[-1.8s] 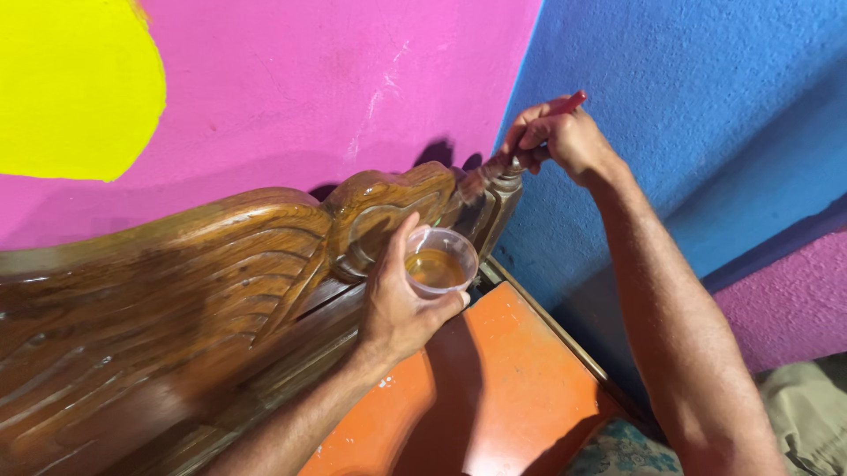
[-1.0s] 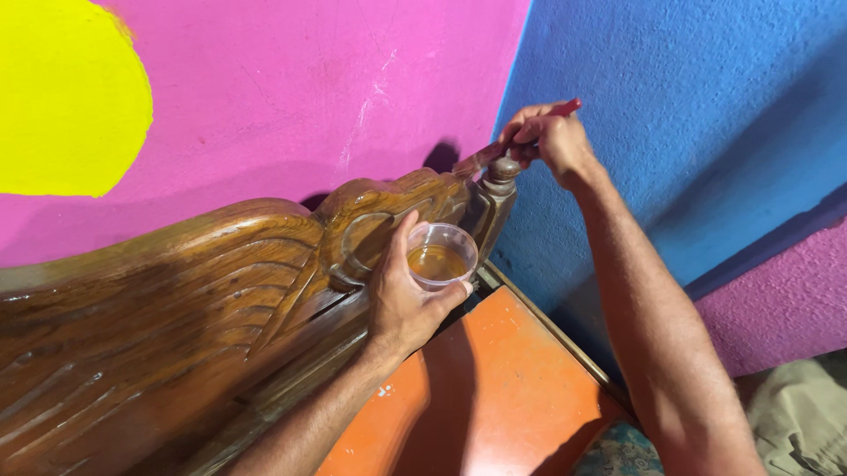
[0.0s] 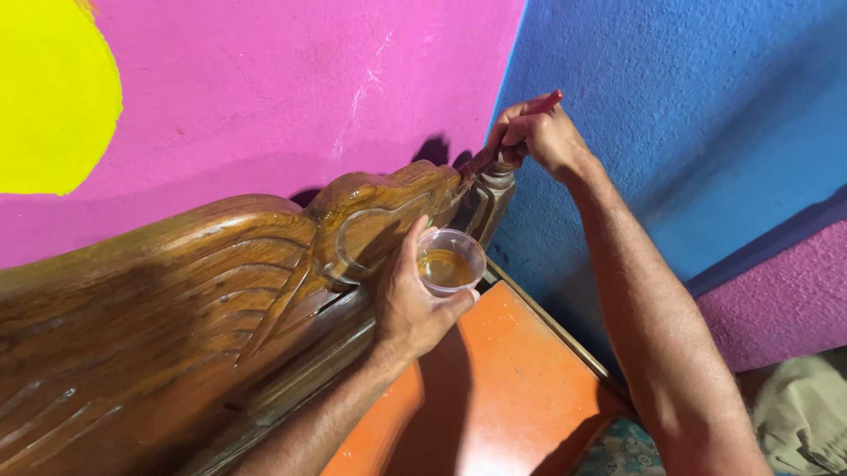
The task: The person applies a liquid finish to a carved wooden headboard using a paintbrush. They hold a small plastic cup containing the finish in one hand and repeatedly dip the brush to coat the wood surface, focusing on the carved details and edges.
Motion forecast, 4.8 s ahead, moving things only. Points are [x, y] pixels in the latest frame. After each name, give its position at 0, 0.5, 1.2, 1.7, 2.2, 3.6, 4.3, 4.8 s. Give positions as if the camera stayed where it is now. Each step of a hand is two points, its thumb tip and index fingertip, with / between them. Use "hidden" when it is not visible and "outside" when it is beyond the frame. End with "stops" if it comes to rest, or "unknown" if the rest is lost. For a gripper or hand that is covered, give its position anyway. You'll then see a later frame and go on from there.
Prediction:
small clear plastic cup: [449, 262] [448, 273] [431, 281] [423, 292] [408, 300] [352, 335] [357, 328] [354, 328]
red-handled paintbrush: [510, 136] [517, 139] [459, 127] [469, 137] [400, 133] [371, 298] [394, 284] [448, 257]
left hand: [465, 296]/[418, 216] [468, 303]/[418, 225] [451, 316]/[401, 234] [444, 328]/[391, 241] [430, 336]/[377, 251] [378, 362]/[321, 292] [388, 352]/[328, 282] [379, 356]/[319, 286]
right hand: [515, 135]/[498, 140] [528, 134]/[513, 141] [471, 129]/[449, 139] [482, 135]/[461, 143] [416, 139]/[388, 151] [372, 317]/[363, 301] [395, 303]/[387, 278] [456, 264]/[449, 245]

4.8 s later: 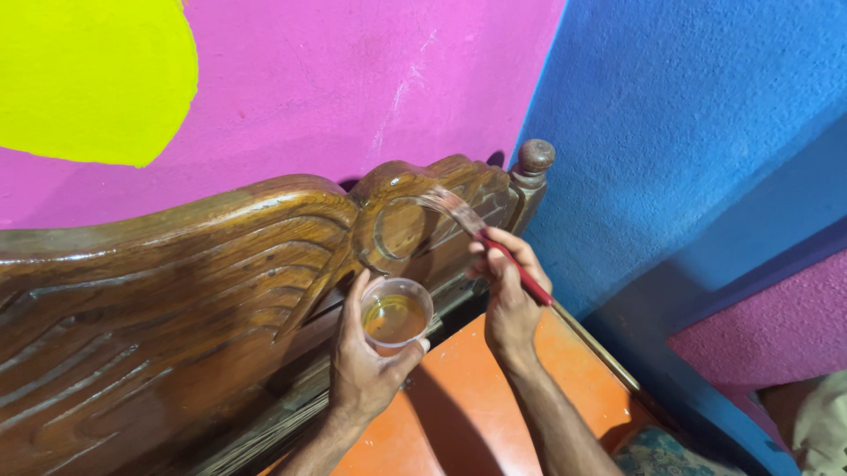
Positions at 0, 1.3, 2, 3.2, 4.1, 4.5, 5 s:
small clear plastic cup: [396, 315] [400, 321] [405, 321] [406, 326] stops
red-handled paintbrush: [491, 245] [458, 263] [468, 262] [512, 239] [502, 262] [474, 272] [501, 242]
left hand: [421, 343]/[361, 272] [424, 350]/[367, 278] [432, 351]/[375, 279] [432, 353]/[376, 282] [433, 360]/[379, 289] stops
right hand: [500, 252]/[492, 233] [473, 273]/[460, 255] [482, 269]/[470, 252] [507, 246]/[509, 227] [503, 268]/[500, 251] [473, 279]/[466, 266] [497, 255]/[495, 238]

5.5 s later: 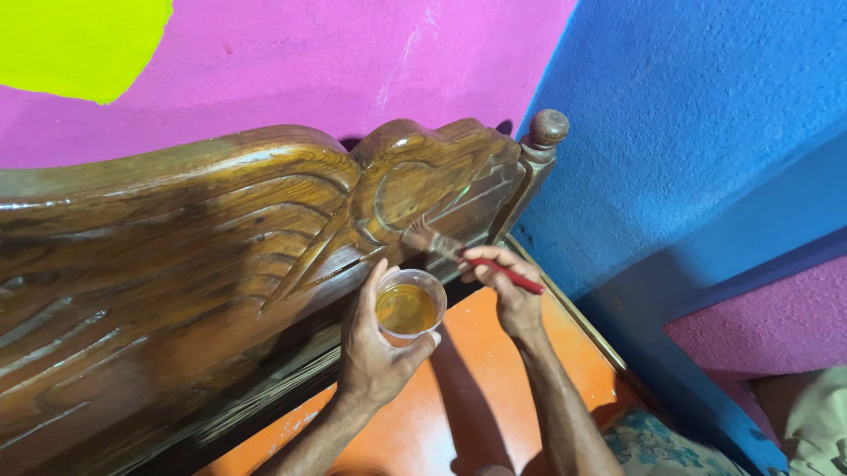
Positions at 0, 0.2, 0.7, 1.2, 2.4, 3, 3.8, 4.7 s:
small clear plastic cup: [409, 305] [410, 305] [400, 301] [393, 310] [391, 296] [385, 295] [382, 303] [384, 302]
red-handled paintbrush: [472, 260] [516, 228] [494, 268] [445, 308] [506, 290] [473, 248] [445, 260] [445, 273]
left hand: [433, 338]/[380, 260] [433, 339]/[380, 261] [422, 331]/[368, 256] [408, 337]/[363, 263] [415, 324]/[360, 250] [413, 324]/[348, 253] [409, 333]/[345, 263] [412, 329]/[348, 260]
right hand: [483, 265]/[471, 252] [515, 236]/[511, 217] [507, 278]/[491, 263] [447, 313]/[435, 314] [521, 303]/[495, 292] [475, 270]/[471, 247] [443, 273]/[436, 256] [451, 293]/[442, 278]

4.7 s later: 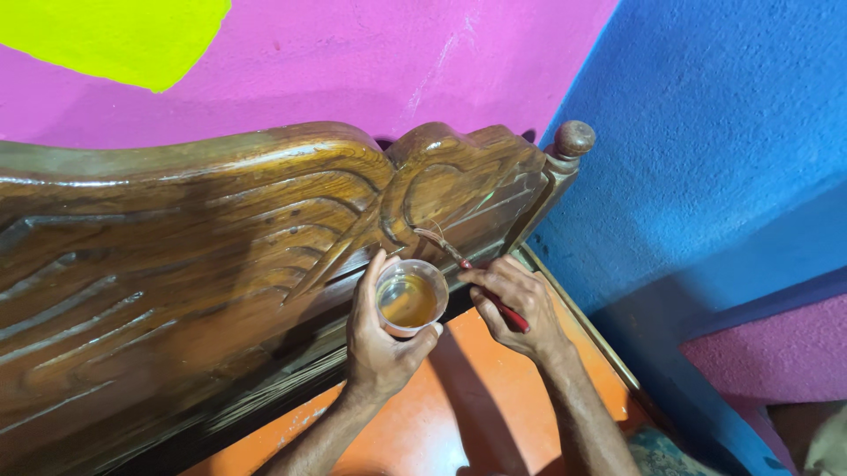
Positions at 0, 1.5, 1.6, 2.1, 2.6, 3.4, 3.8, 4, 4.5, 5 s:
small clear plastic cup: [410, 296] [403, 306] [404, 306] [402, 300] [403, 301] [403, 304] [414, 295] [422, 297] [431, 295] [435, 299]
red-handled paintbrush: [471, 272] [469, 275] [473, 265] [464, 258] [477, 227] [491, 233] [496, 243] [484, 264] [540, 213] [490, 257]
left hand: [436, 325]/[378, 253] [426, 337]/[372, 262] [426, 336]/[373, 262] [425, 330]/[369, 257] [425, 332]/[371, 256] [426, 335]/[372, 259] [435, 329]/[382, 251] [442, 330]/[392, 252] [452, 327]/[400, 248] [456, 330]/[404, 253]
right hand: [476, 293]/[468, 277] [469, 291]/[462, 279] [478, 281]/[468, 269] [471, 283]/[458, 264] [486, 253]/[468, 236] [494, 252]/[486, 240] [496, 262]/[489, 250] [489, 280]/[479, 268] [537, 232]/[532, 216] [490, 275]/[483, 263]

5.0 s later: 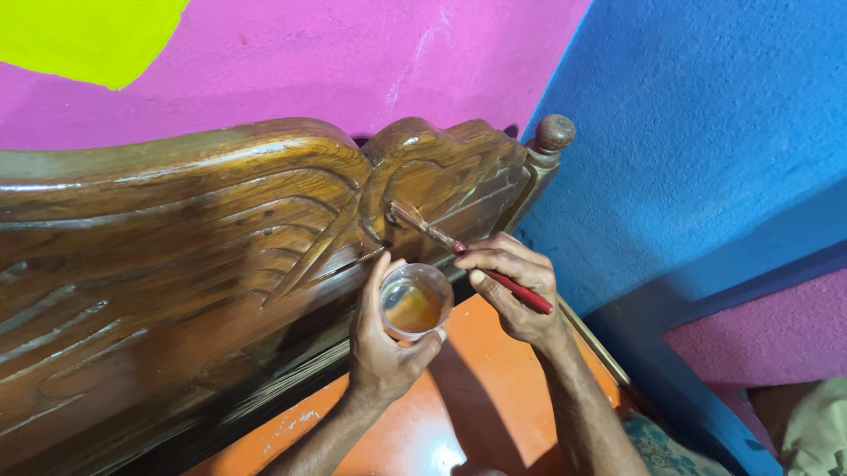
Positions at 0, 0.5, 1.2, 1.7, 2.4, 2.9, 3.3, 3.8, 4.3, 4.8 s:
small clear plastic cup: [416, 300] [417, 303] [436, 295] [433, 274] [415, 291] [401, 319] [402, 318] [392, 315] [387, 323] [388, 327]
red-handled paintbrush: [468, 255] [532, 214] [495, 247] [512, 221] [479, 244] [477, 266] [470, 254] [454, 259] [447, 280] [444, 280]
left hand: [438, 331]/[384, 255] [440, 335]/[385, 260] [455, 332]/[411, 243] [455, 311]/[412, 218] [443, 325]/[385, 238] [428, 357]/[368, 267] [428, 345]/[372, 268] [418, 345]/[366, 268] [412, 353]/[358, 276] [413, 357]/[361, 278]
right hand: [468, 274]/[462, 261] [527, 224]/[525, 210] [497, 261]/[489, 250] [514, 235]/[502, 217] [481, 257]/[469, 236] [479, 269]/[469, 257] [479, 260]/[466, 249] [451, 263]/[440, 249] [450, 286]/[440, 272] [441, 297]/[433, 280]

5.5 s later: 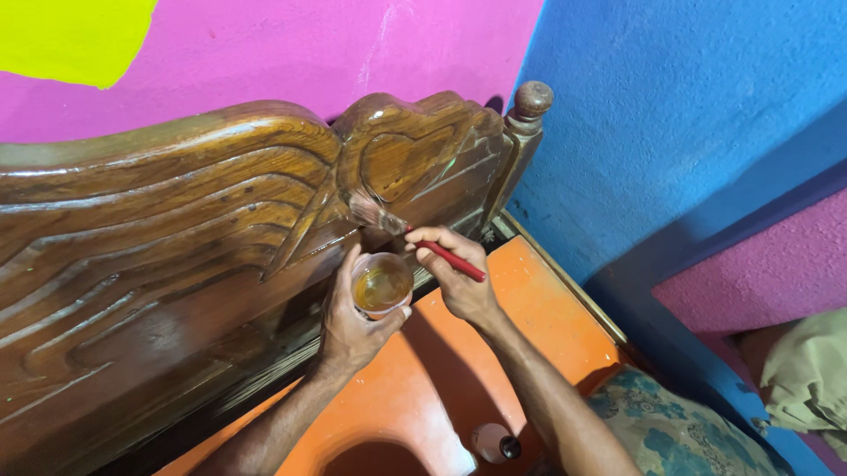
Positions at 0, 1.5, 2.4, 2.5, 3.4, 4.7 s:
small clear plastic cup: [380, 284] [395, 291] [402, 289] [404, 289] [403, 290] [421, 283]
red-handled paintbrush: [417, 237] [482, 203] [477, 194] [463, 208] [470, 208] [505, 187]
left hand: [406, 310]/[355, 246] [418, 315]/[372, 254] [424, 315]/[378, 251] [425, 316]/[381, 251] [424, 316]/[378, 252] [442, 306]/[398, 247]
right hand: [420, 249]/[410, 237] [484, 209]/[478, 197] [475, 203]/[470, 188] [462, 215]/[454, 203] [470, 216]/[463, 205] [513, 196]/[503, 186]

